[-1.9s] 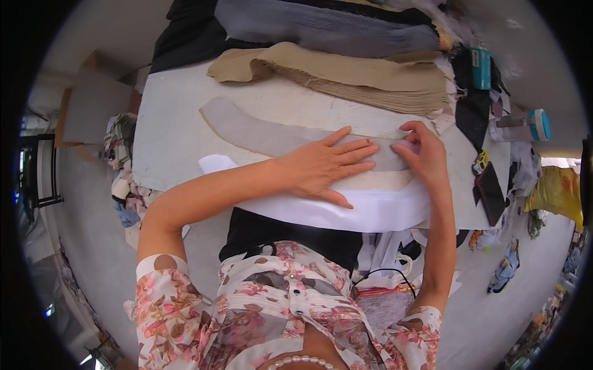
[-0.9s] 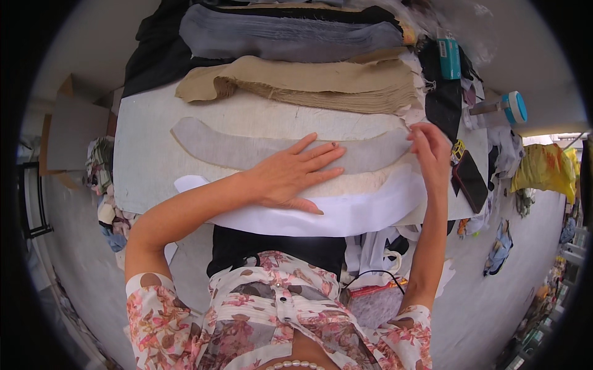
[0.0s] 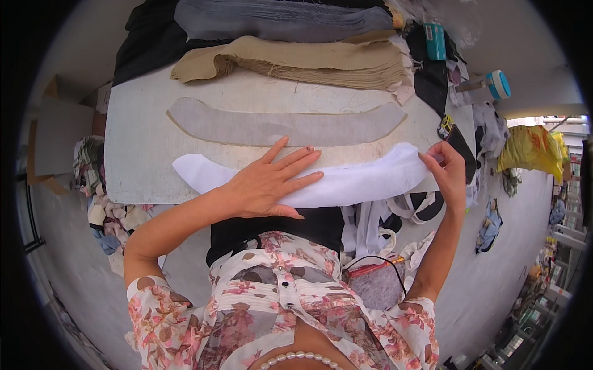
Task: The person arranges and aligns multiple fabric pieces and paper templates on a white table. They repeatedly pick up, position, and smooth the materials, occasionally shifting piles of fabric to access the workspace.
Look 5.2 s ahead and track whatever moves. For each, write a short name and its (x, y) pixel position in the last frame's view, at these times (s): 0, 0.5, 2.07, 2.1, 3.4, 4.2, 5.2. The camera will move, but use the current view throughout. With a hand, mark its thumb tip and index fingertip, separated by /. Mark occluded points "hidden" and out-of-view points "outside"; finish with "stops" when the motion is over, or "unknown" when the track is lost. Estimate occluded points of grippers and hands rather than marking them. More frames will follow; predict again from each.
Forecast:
tan curved fabric piece: hidden hidden (263, 65) (264, 64) (252, 65) (256, 145) (253, 134)
left hand: (298, 223)/(319, 174) (306, 216)/(327, 174) (184, 75)/(187, 61) (189, 75)/(192, 62) (198, 32)/(206, 31) (193, 120)/(194, 122) (183, 110)/(179, 113)
right hand: (423, 158)/(429, 157) (373, 88)/(374, 85) (249, 49)/(249, 45) (264, 46)/(262, 42) (208, 37)/(205, 12) (350, 174)/(356, 148) (312, 147)/(317, 126)

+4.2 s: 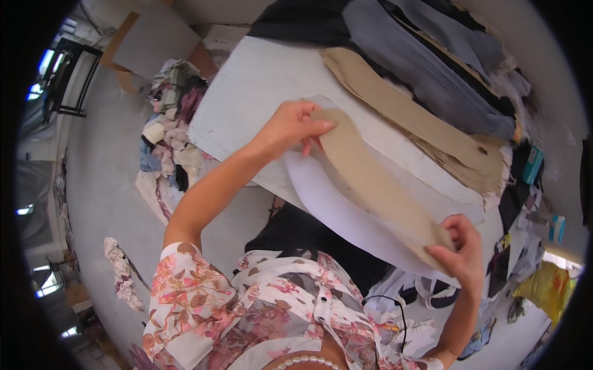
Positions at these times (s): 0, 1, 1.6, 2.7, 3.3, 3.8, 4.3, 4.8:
tan curved fabric piece: (375, 185) (370, 170) (372, 170) (373, 172) (385, 182) (373, 168) (376, 172) (384, 177)
left hand: (332, 126)/(329, 127) (315, 104)/(308, 104) (318, 106)/(314, 91) (343, 192)/(365, 144) (356, 224)/(389, 183) unknown
right hand: (428, 249)/(442, 231) (409, 209)/(422, 194) (410, 206)/(421, 190) (412, 195)/(425, 182) (431, 206)/(442, 194) (436, 214)/(448, 201) (453, 214)/(465, 204) (465, 227)/(474, 213)

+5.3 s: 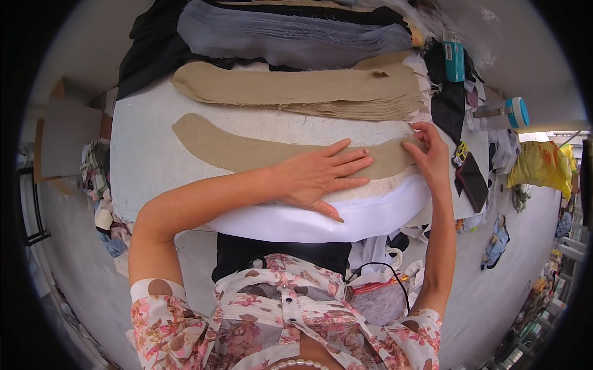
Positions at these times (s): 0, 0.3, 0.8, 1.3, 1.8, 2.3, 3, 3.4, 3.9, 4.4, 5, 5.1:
tan curved fabric piece: (292, 154) (292, 154) (292, 155) (412, 146) stops
sheer white curved interfacing strip: hidden hidden hidden hidden (266, 221) (260, 218) (265, 226) (286, 193) (318, 186) (265, 158) stops
right hand: (406, 146)/(413, 127) (406, 142)/(414, 124) (413, 124)/(405, 134) (276, 220)/(280, 208) (247, 197)/(247, 195) (239, 199)/(242, 191) (254, 212)/(253, 203) (326, 195)/(313, 164) (418, 203)/(418, 171) (336, 169)/(334, 147) (330, 161)/(329, 140) (330, 161)/(329, 140)

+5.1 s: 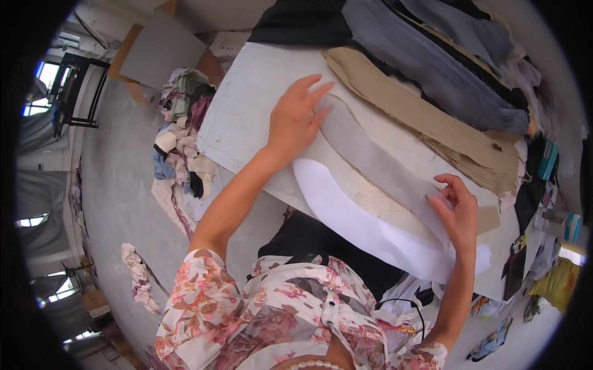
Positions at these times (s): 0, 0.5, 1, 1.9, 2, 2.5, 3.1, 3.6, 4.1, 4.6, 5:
sheer white curved interfacing strip: (382, 168) (385, 170) (394, 177) (411, 189) (411, 189) (403, 176) (409, 179) (414, 181) (414, 179) (378, 165) (378, 165)
left hand: (328, 111)/(331, 86) (344, 162)/(358, 132) (355, 199)/(375, 162) (371, 230)/(405, 190) (373, 231)/(406, 191) unknown
right hand: (431, 200)/(438, 182) (430, 200)/(437, 181) (436, 201)/(446, 180) (451, 207)/(461, 187) (451, 207)/(461, 187) (465, 221)/(477, 199) (468, 214)/(481, 196) (485, 223)/(498, 207) (496, 204)/(486, 210) (437, 115)/(439, 113) (365, 68)/(367, 63)

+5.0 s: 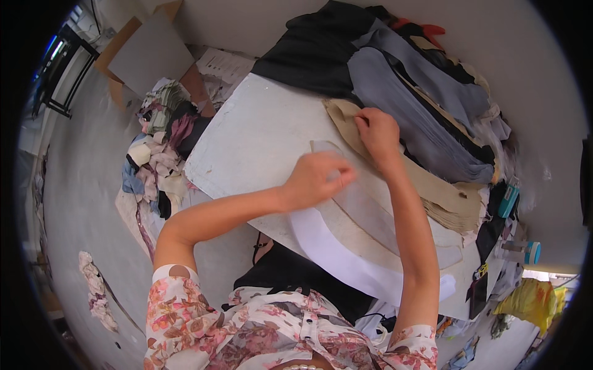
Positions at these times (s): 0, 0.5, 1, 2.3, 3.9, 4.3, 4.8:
tan curved fabric piece: (400, 168) (391, 161) (459, 185) (362, 217) (377, 227) (366, 215) (368, 217)
left hand: (348, 178)/(345, 179) (366, 108)/(368, 115) (437, 133)/(433, 135) (314, 145)/(311, 139) (348, 257)/(375, 220) (363, 273)/(395, 244) (374, 279)/(406, 252)
right hand: (356, 119)/(358, 115) (379, 124)/(379, 100) (488, 233)/(493, 228) (394, 254)/(408, 245) (411, 249)/(423, 238) (418, 259)/(427, 248) (425, 254)/(435, 244)

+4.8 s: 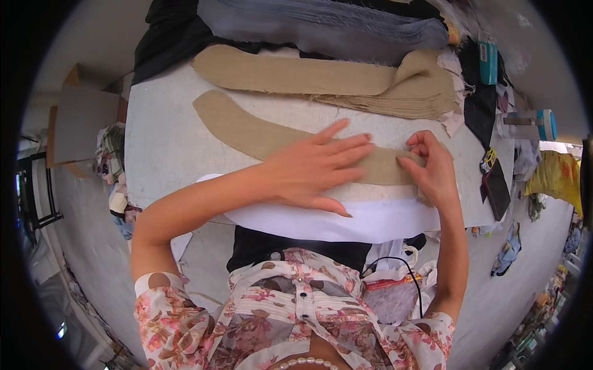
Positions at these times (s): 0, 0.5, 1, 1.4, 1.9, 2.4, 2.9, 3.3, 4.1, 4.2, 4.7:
tan curved fabric piece: (301, 148) (316, 150) (308, 147) (300, 144) stops
sheer white curved interfacing strip: hidden hidden hidden hidden (287, 214) (295, 202) (280, 203) (372, 180) (293, 146) stops
left hand: (341, 218)/(371, 169) (359, 220)/(390, 173) unknown
right hand: (403, 161)/(412, 145) (437, 165)/(446, 146) (451, 147)/(460, 139) (465, 136)/(459, 139) (255, 196)/(260, 188) (281, 168)/(281, 164) (264, 210)/(258, 158) (449, 213)/(451, 175) (370, 170)/(372, 145) (369, 166)/(372, 142) (367, 162)/(368, 138)

